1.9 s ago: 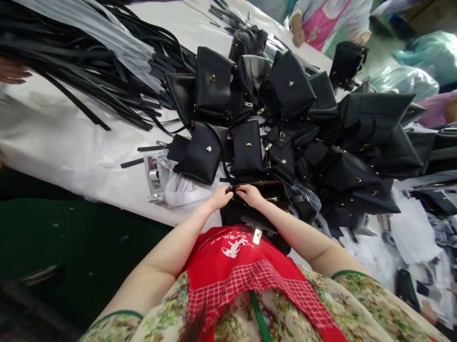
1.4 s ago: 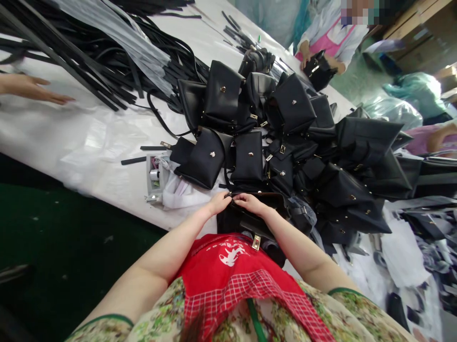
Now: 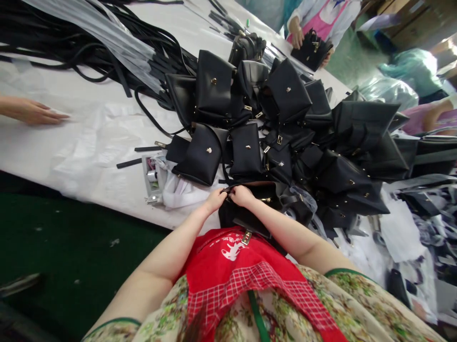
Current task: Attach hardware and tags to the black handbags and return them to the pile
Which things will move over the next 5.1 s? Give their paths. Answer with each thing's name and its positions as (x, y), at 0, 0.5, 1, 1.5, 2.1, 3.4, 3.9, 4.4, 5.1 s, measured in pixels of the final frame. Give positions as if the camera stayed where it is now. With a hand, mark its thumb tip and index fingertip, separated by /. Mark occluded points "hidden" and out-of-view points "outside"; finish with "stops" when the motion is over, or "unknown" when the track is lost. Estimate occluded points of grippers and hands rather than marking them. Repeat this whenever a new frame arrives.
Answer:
black handbag with gold clasp: (250, 207) (250, 208) (249, 207) (253, 210) (252, 209) hidden (351, 125) stops
black handbag with gold clasp: (287, 90) (287, 90) (287, 90) (287, 90) (287, 90) (287, 90) (287, 90) (294, 92) (251, 197)

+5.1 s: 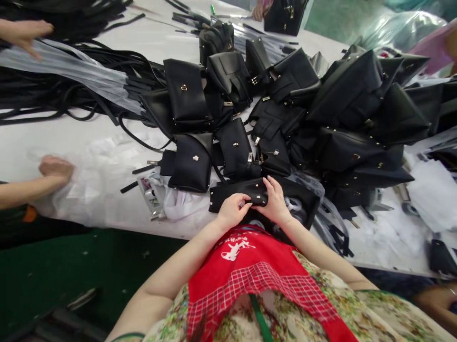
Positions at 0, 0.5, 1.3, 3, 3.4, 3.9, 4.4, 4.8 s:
black handbag with gold clasp: (241, 197) (237, 202) (237, 199) (237, 200) (236, 202) (230, 197) (235, 203) (232, 209)
left hand: (250, 204)/(250, 200) (252, 204)/(253, 205) (251, 209)/(252, 207) (206, 195)/(208, 196) (208, 206)/(205, 208) (203, 205)/(201, 211) (210, 203)/(215, 201) (238, 202)/(239, 198)
right hand: (254, 205)/(264, 179) (251, 210)/(255, 184) (248, 208)/(251, 181) (249, 204)/(255, 178) (249, 204)/(255, 178) (251, 202)/(253, 178) (247, 198)/(256, 195) (244, 202)/(255, 197)

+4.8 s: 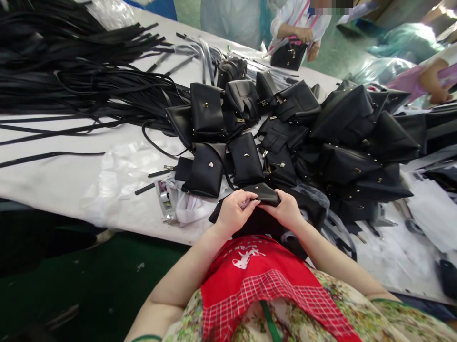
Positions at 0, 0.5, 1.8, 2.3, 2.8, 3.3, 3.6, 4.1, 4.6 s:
black handbag with gold clasp: (250, 209) (260, 207) (254, 205) (259, 204) (256, 210) (260, 212) (260, 204) (258, 206) (256, 205)
left hand: (257, 202)/(257, 199) (239, 196)/(241, 197) (235, 210)/(236, 213) (244, 207)/(241, 205) (239, 204)/(243, 206) (238, 198)/(241, 201) (223, 191)/(221, 195) (208, 213)/(207, 212) (221, 210)/(216, 222)
right hand: (259, 204)/(268, 201) (269, 194)/(273, 189) (265, 192)/(269, 188) (271, 188)/(273, 185) (271, 186)/(271, 186) (276, 185)/(276, 185) (284, 183)/(282, 185) (275, 215)/(271, 210) (264, 223)/(261, 221)

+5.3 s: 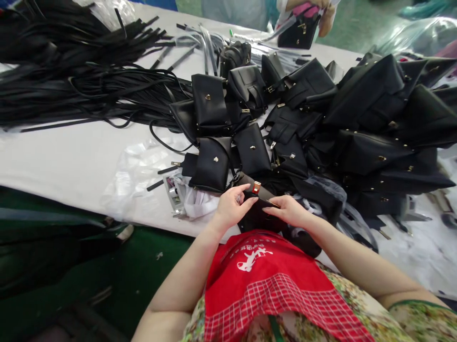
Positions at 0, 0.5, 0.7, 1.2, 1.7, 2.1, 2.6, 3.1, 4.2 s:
left hand: (254, 197)/(251, 188) (253, 199)/(257, 201) (248, 202)/(252, 197) (251, 205)/(252, 204) (249, 193)/(250, 196) (250, 193)/(250, 193) (249, 201)/(249, 203) (252, 203)/(251, 207) (255, 199)/(256, 199)
right hand: (263, 209)/(268, 216) (255, 206)/(250, 208) (254, 204)/(250, 207) (253, 204)/(254, 211) stops

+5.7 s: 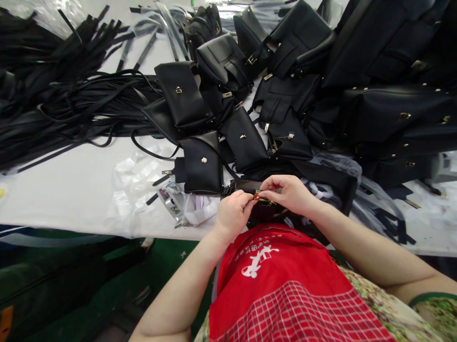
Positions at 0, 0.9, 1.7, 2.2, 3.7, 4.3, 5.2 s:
black handbag with gold clasp: (260, 201) (259, 202) (252, 199) (248, 202) outside outside outside
black handbag with strap: (243, 139) (243, 139) (243, 139) (243, 139) (243, 139) (242, 142) (250, 176)
left hand: (255, 200)/(255, 200) (255, 201)/(254, 203) (254, 200)/(257, 190) (205, 194)/(208, 188) (185, 195)/(193, 195) (199, 186)/(201, 186) (255, 182)/(256, 184)
right hand: (260, 193)/(262, 193) (264, 190)/(265, 193) (258, 202)/(262, 205) (265, 216)/(267, 208) outside (245, 147)/(251, 143) (278, 180)/(283, 190)

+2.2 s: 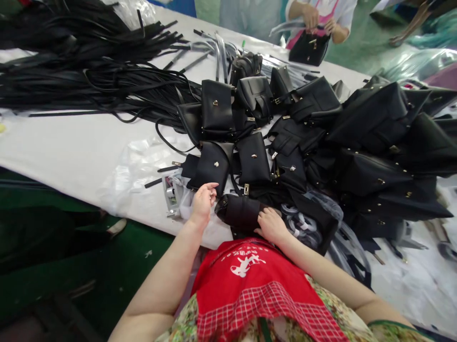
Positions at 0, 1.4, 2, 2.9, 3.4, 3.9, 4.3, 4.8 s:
black handbag with gold clasp: (241, 214) (416, 61) (341, 81) stops
black handbag with strap: (253, 160) (253, 160) (252, 159) (258, 187) (262, 184) (266, 202) (264, 206) (261, 220)
left hand: (214, 192)/(218, 188) (199, 187)/(203, 190) (209, 184)/(209, 185) (263, 194)/(263, 195) (238, 202)/(235, 204) (228, 187)/(223, 192) (234, 187)/(233, 184) (232, 204)/(230, 205)
right hand: (255, 230)/(259, 223) (453, 47)/(434, 70) (255, 165)/(260, 163) (282, 197)/(283, 207) (289, 203)/(285, 197) (291, 217)/(284, 204) (289, 219)/(280, 207) (289, 224)/(274, 214)

